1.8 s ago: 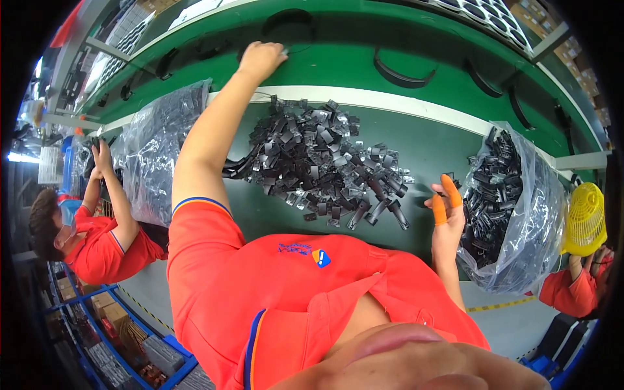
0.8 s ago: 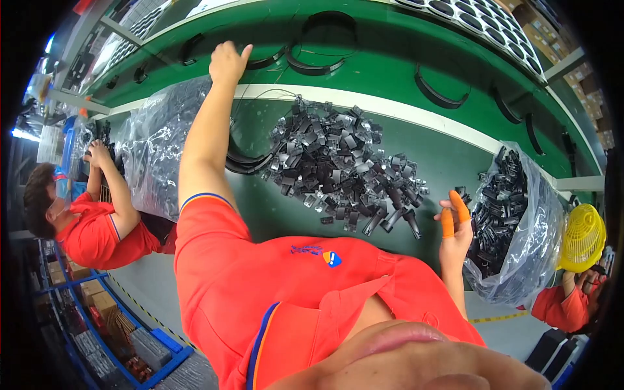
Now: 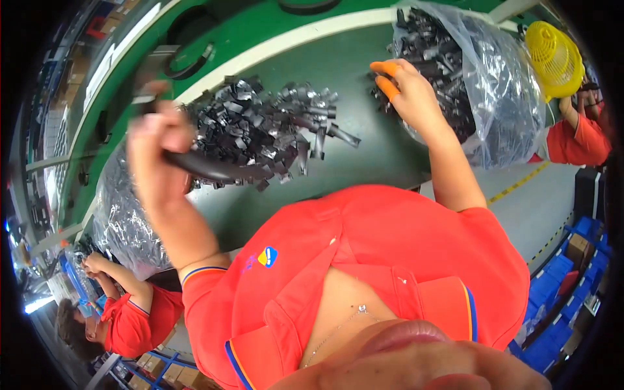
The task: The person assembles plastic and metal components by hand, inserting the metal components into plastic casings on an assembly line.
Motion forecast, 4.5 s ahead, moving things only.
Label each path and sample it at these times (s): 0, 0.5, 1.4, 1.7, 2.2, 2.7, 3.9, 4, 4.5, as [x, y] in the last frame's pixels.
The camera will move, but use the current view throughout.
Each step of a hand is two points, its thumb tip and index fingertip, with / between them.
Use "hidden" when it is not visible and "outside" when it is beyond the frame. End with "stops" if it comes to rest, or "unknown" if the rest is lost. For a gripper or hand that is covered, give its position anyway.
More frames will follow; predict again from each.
black headphone headband: [190, 162] [294, 158] [303, 137] [311, 151] [313, 152] [320, 151] [313, 130] [319, 136] [335, 147]
long black plastic casing: [381, 76] [376, 78] [323, 99] [322, 101] [336, 102] [338, 109] hidden hidden hidden
left hand: [145, 118]/[156, 91] [279, 118]/[305, 111] [279, 104]/[303, 89] [288, 102]/[312, 87] [294, 103]/[320, 104] [305, 110]/[317, 106] [334, 133]/[326, 128] [340, 139]/[330, 123] [345, 154]/[350, 133]
right hand: [382, 78]/[379, 64] [389, 91]/[382, 80] [340, 85]/[337, 71] [333, 85]/[332, 76] [355, 68]/[324, 79] [362, 79]/[349, 81] [337, 112]/[329, 109] [338, 111]/[333, 106] [355, 101]/[346, 103]

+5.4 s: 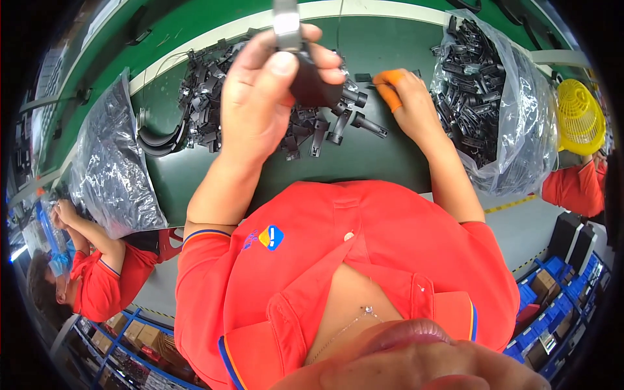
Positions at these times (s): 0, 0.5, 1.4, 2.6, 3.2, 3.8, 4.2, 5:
black headphone headband: [308, 84] [354, 94] [367, 111] [384, 130] outside outside outside hidden
black headphone headband: [162, 150] [162, 150] [162, 150] [162, 150] [162, 150] [162, 150] [165, 156] [353, 119]
long black plastic casing: hidden hidden hidden hidden [416, 84] [409, 72] [396, 92] [393, 99]
small black plastic cover: [364, 77] [379, 95] hidden hidden hidden hidden hidden hidden
left hand: [284, 57]/[310, 32] [357, 106]/[355, 67] [375, 117]/[381, 103] [406, 163]/[398, 129] outside [149, 131]/[139, 151] [142, 144]/[144, 150] [326, 78]/[356, 65]
right hand: [384, 89]/[382, 80] [396, 95]/[396, 77] [379, 107]/[362, 81] [372, 138]/[370, 114] [430, 106]/[424, 92] [419, 86]/[414, 72] [405, 104]/[404, 84] [423, 92]/[401, 72]

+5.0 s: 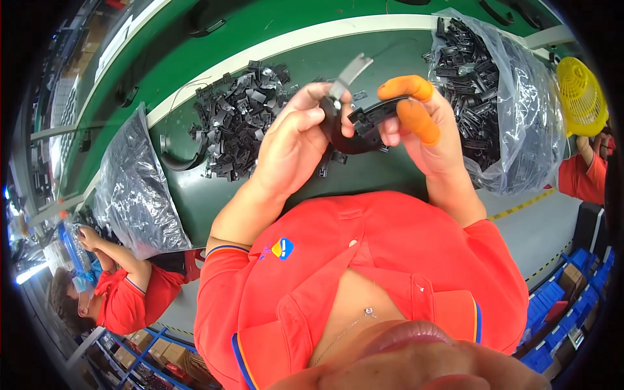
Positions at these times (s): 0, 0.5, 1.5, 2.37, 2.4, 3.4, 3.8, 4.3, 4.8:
black headphone headband: [338, 139] [338, 147] [342, 152] [342, 126] [343, 126] [323, 127] [273, 100] [330, 102] [344, 107]
long black plastic casing: [376, 114] [366, 104] [377, 108] hidden hidden hidden hidden hidden hidden
small black plastic cover: hidden hidden hidden hidden hidden hidden [366, 97] [381, 98] [349, 107]
left hand: [312, 104]/[340, 87] [330, 97]/[353, 91] [337, 102]/[355, 106] [359, 124]/[360, 129] [360, 127]/[358, 129] [310, 122]/[341, 109] [220, 69]/[247, 41] [330, 101]/[331, 72] [349, 119]/[339, 85]
right hand: [402, 102]/[383, 87] [389, 92]/[372, 81] [412, 103]/[401, 87] [392, 110]/[370, 106] [388, 112]/[369, 108] [397, 78]/[372, 81] [370, 97]/[364, 86] [385, 98]/[371, 77] [362, 113]/[362, 93]

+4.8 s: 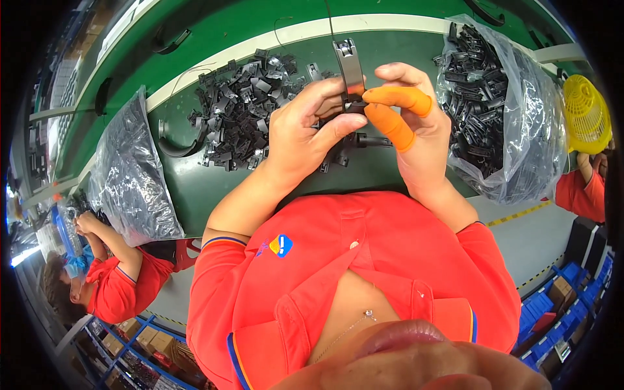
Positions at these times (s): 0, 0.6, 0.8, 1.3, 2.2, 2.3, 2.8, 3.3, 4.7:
black headphone headband: [355, 103] [366, 118] [365, 120] [375, 131] [393, 158] [391, 152] [381, 162] [378, 137] [382, 158]
left hand: [359, 117]/[351, 81] [371, 130]/[379, 105] [373, 130]/[380, 112] [366, 129]/[380, 110] [416, 184]/[412, 146] [421, 177]/[412, 147] [404, 203]/[414, 151] [402, 161]/[395, 123] [395, 184]/[394, 137]
right hand: [373, 112]/[375, 91] [372, 108]/[355, 88] [375, 115]/[360, 94] [366, 146]/[362, 101] [371, 161]/[377, 139] [372, 158]/[378, 134] [365, 173]/[366, 147] [367, 135]/[373, 106] [363, 166]/[365, 136]

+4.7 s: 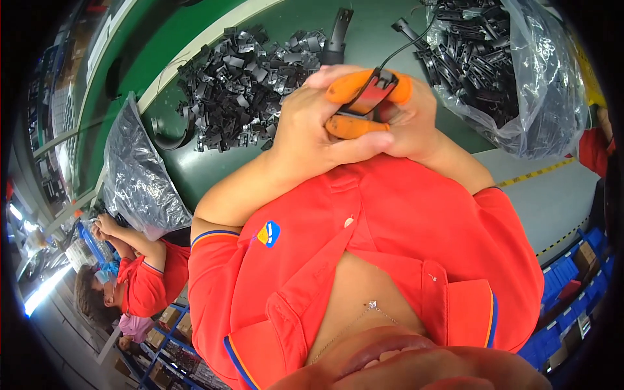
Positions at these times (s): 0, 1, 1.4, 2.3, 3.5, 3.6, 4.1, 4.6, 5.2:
black headphone headband: [355, 113] [368, 90] [366, 78] outside [182, 10] stops
black headphone headband: [149, 39] [149, 39] [149, 39] [149, 39] [309, 93] [308, 97] [313, 110] [320, 122] [322, 119]
long black plastic casing: [409, 33] hidden hidden [402, 31] [392, 68] [356, 62] [346, 58] [360, 70] [359, 67]
left hand: [381, 142]/[372, 88] [388, 131]/[390, 72] [377, 106]/[380, 68] outside [278, 57]/[306, 42] [274, 57]/[304, 44] [291, 58]/[324, 40] [302, 70]/[334, 63] [309, 69]/[329, 69]
right hand: [332, 126]/[327, 92] [395, 91]/[372, 39] [408, 76]/[370, 40] [414, 31]/[421, 11] [426, 47]/[413, 18] [368, 59]/[363, 29] [352, 58]/[345, 28] [393, 52]/[353, 43] [399, 44]/[387, 40]

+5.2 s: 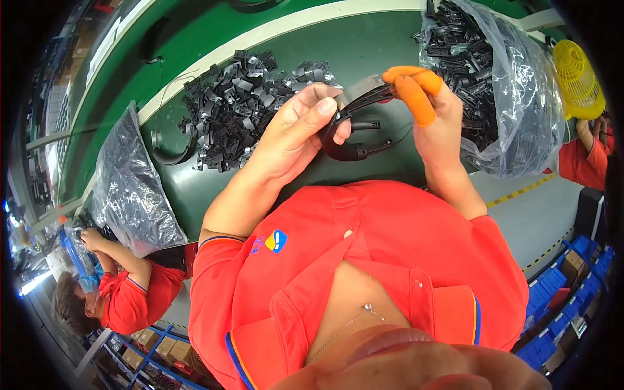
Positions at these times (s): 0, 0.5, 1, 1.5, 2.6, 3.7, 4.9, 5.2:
black headphone headband: [331, 144] [333, 125] [338, 130] [346, 135] [265, 99] [339, 101] [348, 116] [348, 115]
long black plastic casing: [367, 99] [356, 109] hidden hidden hidden hidden hidden hidden
left hand: [328, 98]/[342, 100] [325, 96]/[344, 101] [351, 131]/[350, 140] [367, 148]/[365, 113] [188, 75]/[207, 39] [340, 113]/[335, 75] [354, 124]/[360, 108] [353, 114]/[363, 105]
right hand: [403, 81]/[392, 76] [408, 85]/[373, 82] [397, 100]/[360, 110] [380, 101]/[370, 99] [364, 88]/[356, 78] [374, 92]/[367, 70] [358, 109]/[342, 86] [347, 126]/[342, 85]

